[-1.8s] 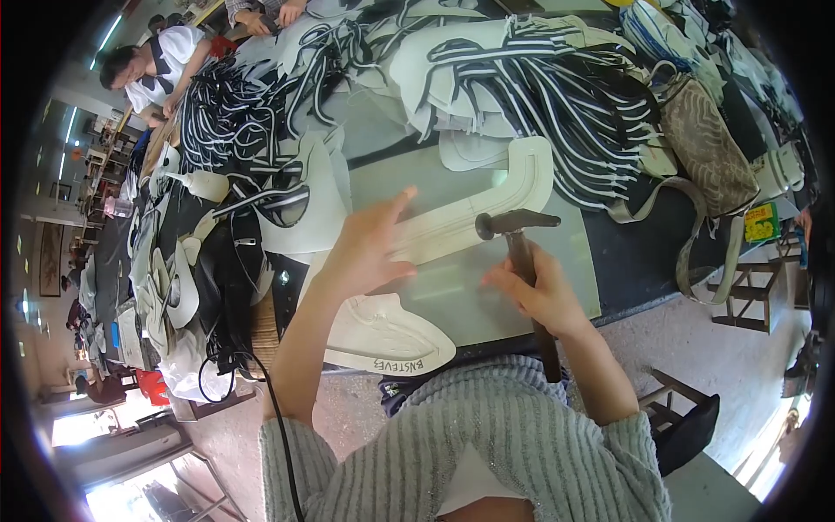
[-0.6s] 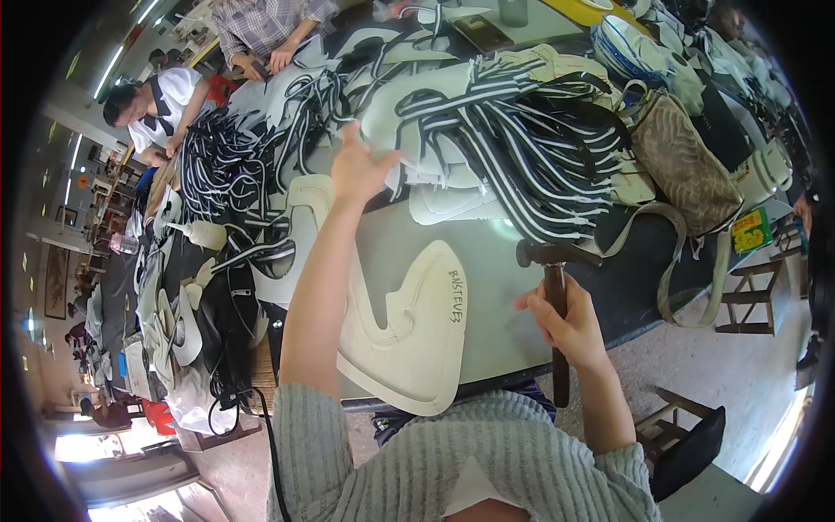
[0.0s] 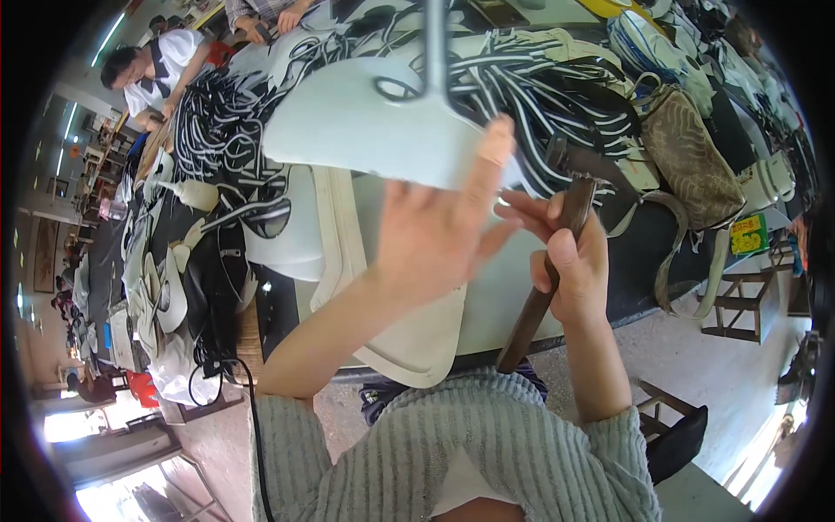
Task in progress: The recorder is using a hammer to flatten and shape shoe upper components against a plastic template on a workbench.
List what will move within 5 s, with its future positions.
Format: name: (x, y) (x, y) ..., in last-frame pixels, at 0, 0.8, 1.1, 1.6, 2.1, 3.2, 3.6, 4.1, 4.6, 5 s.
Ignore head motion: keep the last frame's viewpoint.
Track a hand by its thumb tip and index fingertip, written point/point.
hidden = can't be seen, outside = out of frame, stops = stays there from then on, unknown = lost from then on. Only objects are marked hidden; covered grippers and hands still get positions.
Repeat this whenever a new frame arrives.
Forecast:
wooden-handled hammer: (564, 235) (524, 274) (487, 283) (467, 260) (472, 231) (475, 249) (477, 258) stops
cream plastic template: (378, 313) (378, 313) (378, 313) (378, 313) (378, 313) (395, 287) (397, 291) (398, 291) (408, 289) (408, 292)
white shoe upper with striped trim: (385, 128) (403, 280) (419, 305) (380, 320) (370, 282) (387, 315) (390, 319) (388, 320) (401, 320) (400, 320)
left hand: (495, 205)/(493, 121) (484, 327)/(492, 284) (477, 373)/(500, 351) (292, 219)/(355, 212) (348, 271)/(355, 243) (362, 324)/(328, 286) (362, 328)/(332, 285) (362, 330)/(326, 287) (398, 345)/(377, 309) (397, 346)/(378, 314)
right hand: (557, 221)/(550, 214) (503, 270)/(500, 238) (464, 320)/(465, 278) (469, 308)/(450, 261) (426, 232)/(451, 222) (443, 270)/(463, 248) (450, 279)/(466, 255) (451, 277)/(465, 255) stops

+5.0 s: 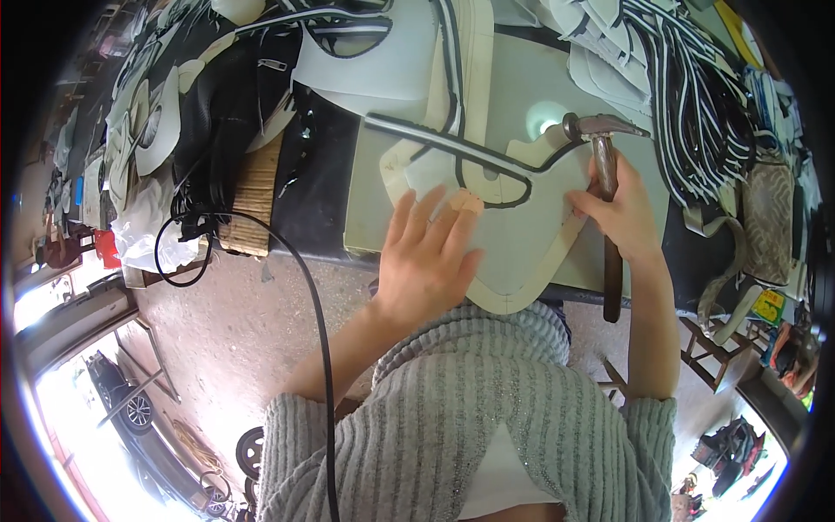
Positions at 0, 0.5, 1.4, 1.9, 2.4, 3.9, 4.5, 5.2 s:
wooden-handled hammer: (607, 187) (645, 175) (605, 161) (603, 161) (596, 192) (640, 202) (623, 220) (628, 213)
cream plastic template: (485, 187) (483, 178) (506, 184) (496, 183) (489, 193) (466, 195) stops
white shoe upper with striped trim: (493, 219) (495, 216) (504, 222) (506, 222) (493, 238) (480, 237) stops
left hand: (474, 249)/(475, 202) (516, 251)/(543, 210) (504, 206)/(524, 157) (529, 193)/(539, 132) (507, 226)/(529, 167) (537, 198)/(552, 162) (537, 198)/(558, 188) (537, 192)/(557, 189)
right hand: (571, 197)/(595, 180) (612, 161)/(630, 165) (569, 177)/(601, 155) (571, 173)/(601, 150) (566, 209)/(592, 178) (613, 202)/(628, 206) (602, 208)/(623, 216) (609, 205)/(628, 213)

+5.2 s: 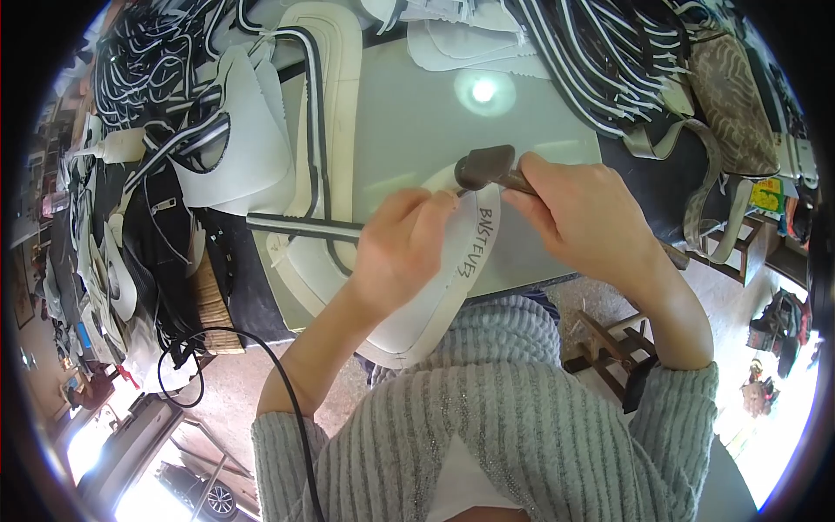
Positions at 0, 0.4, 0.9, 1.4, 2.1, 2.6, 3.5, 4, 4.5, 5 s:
wooden-handled hammer: (538, 191) (536, 208) (536, 214) (539, 203) (539, 218) (542, 202) (538, 210) (530, 226) (538, 211) (524, 224)
left hand: (433, 208)/(447, 200) (435, 218)/(450, 198) (441, 203)/(436, 174) (442, 218)/(453, 204) (447, 196)/(435, 168) (437, 207)/(448, 197) (437, 216)/(443, 207) (439, 218)/(439, 208) (433, 217)/(430, 210) (425, 223)/(409, 205)
right hand: (508, 194)/(541, 188) (507, 206)/(538, 200) (502, 218)/(535, 210) (509, 208)/(541, 204) (508, 219)/(541, 216) (507, 210)/(540, 205) (502, 219)/(534, 215) (499, 225)/(529, 223) (501, 219)/(534, 216) (489, 225)/(520, 218)

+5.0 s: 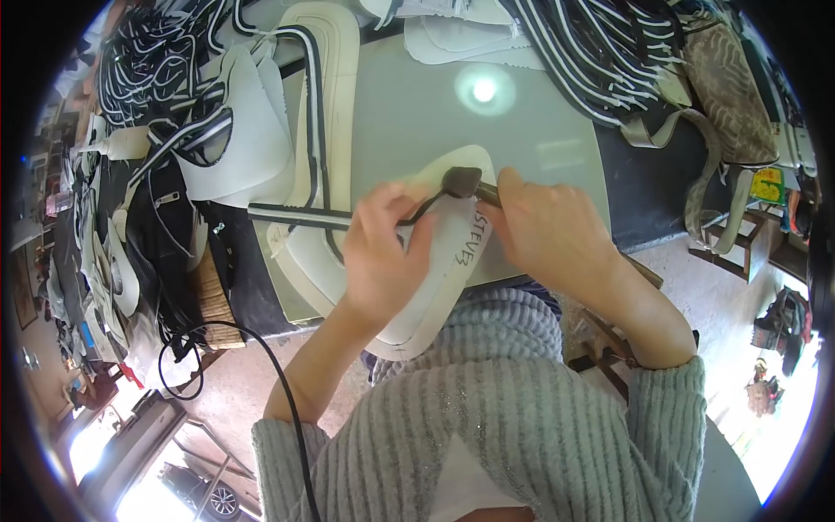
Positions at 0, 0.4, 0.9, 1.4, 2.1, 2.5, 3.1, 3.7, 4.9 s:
wooden-handled hammer: (522, 211) (526, 209) (521, 214) (511, 217) (514, 216) (504, 224) (506, 219) (508, 210) (505, 218)
white shoe upper with striped trim: (394, 269) (393, 269) (392, 269) (393, 270) (392, 269) (392, 272) (392, 275) (386, 341) (396, 272)
left hand: (423, 212)/(407, 192) (422, 216)/(420, 205) (415, 224)/(391, 198) (416, 219)/(406, 208) (411, 229)/(404, 212) (417, 232)/(413, 223) (396, 226)/(364, 150) (225, 257)/(285, 249) (403, 230)/(407, 199)
right hand: (487, 212)/(518, 206) (485, 210)/(519, 205) (488, 213)/(518, 210) (472, 216)/(510, 211) (478, 220)/(510, 213) (466, 224)/(501, 216) stops

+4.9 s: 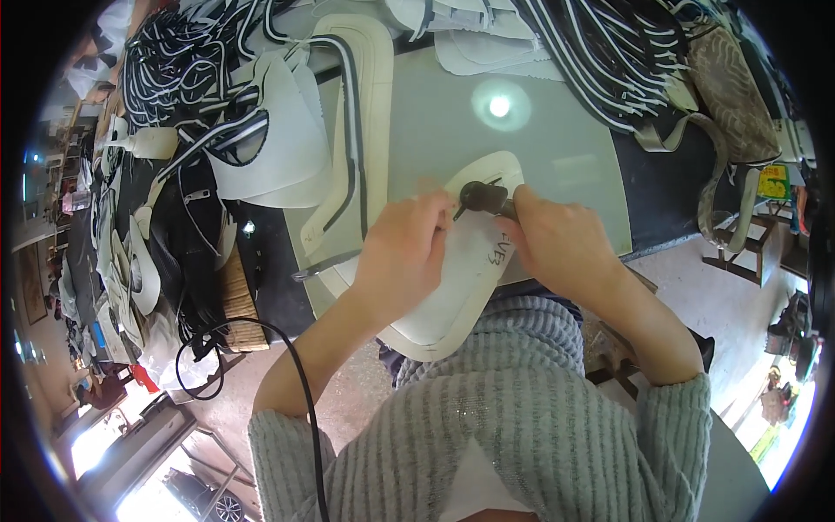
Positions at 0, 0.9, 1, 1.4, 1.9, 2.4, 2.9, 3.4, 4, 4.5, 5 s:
wooden-handled hammer: (535, 222) (536, 243) (536, 243) (525, 245) (527, 248) (524, 254) (518, 253) (516, 251) (513, 254) (554, 212) (552, 208)
cream plastic template: (372, 228) (372, 228) (372, 228) (372, 228) (372, 228) (372, 228) (372, 228) (372, 228) (372, 228) (401, 248) (397, 247)
left hand: (439, 233)/(445, 202) (438, 238)/(426, 193) (436, 242)/(441, 211) (442, 257)/(456, 243) (437, 258)/(453, 244) (412, 241)/(431, 234) (416, 245)/(427, 234) (413, 228)/(422, 214) (416, 226)/(403, 194) (410, 225)/(405, 201) (398, 280)/(349, 234)
right hand: (504, 225)/(532, 218) (501, 241)/(531, 235) (499, 240)/(533, 236) (488, 250)/(526, 245) (487, 248)/(524, 241) (483, 254)/(519, 247) (480, 258)/(514, 252) (476, 254)/(514, 249) (473, 252)/(508, 246) (519, 217)/(554, 216) (519, 206)/(542, 203)

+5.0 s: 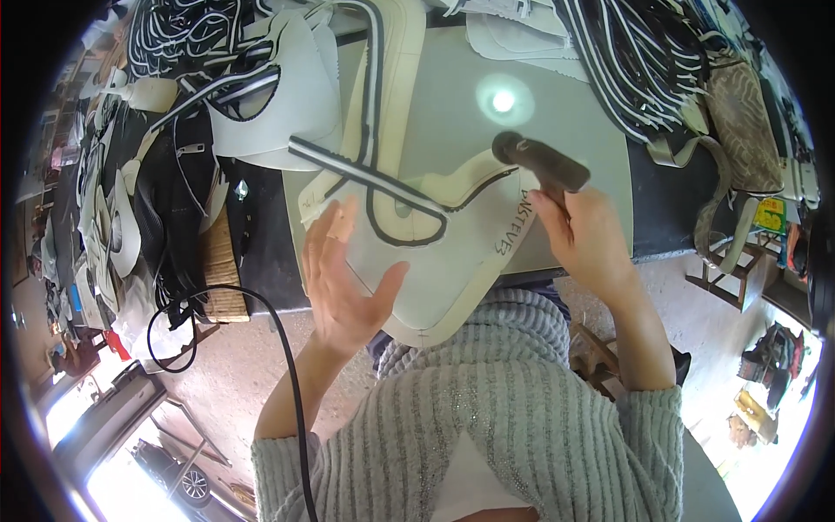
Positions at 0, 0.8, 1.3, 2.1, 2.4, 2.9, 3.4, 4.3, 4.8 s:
wooden-handled hammer: (561, 202) (511, 175) (483, 159) (494, 166) (492, 167) (543, 194) (509, 222) (528, 220) (519, 226)
left hand: (393, 259)/(349, 204) (425, 268)/(404, 208) (426, 261)/(409, 228) (436, 253)/(406, 229) (442, 256)/(425, 228) (450, 262)/(450, 237) (455, 255)/(454, 233) (452, 258)/(458, 243) (452, 269)/(455, 247)
right hand: (529, 196)/(550, 196) (474, 188)/(499, 170) (462, 190)/(460, 165) (461, 187)/(452, 160) (463, 187)/(460, 167) (516, 195)/(535, 194) (470, 233)/(503, 219) (498, 230)/(528, 219) (484, 237)/(515, 223)

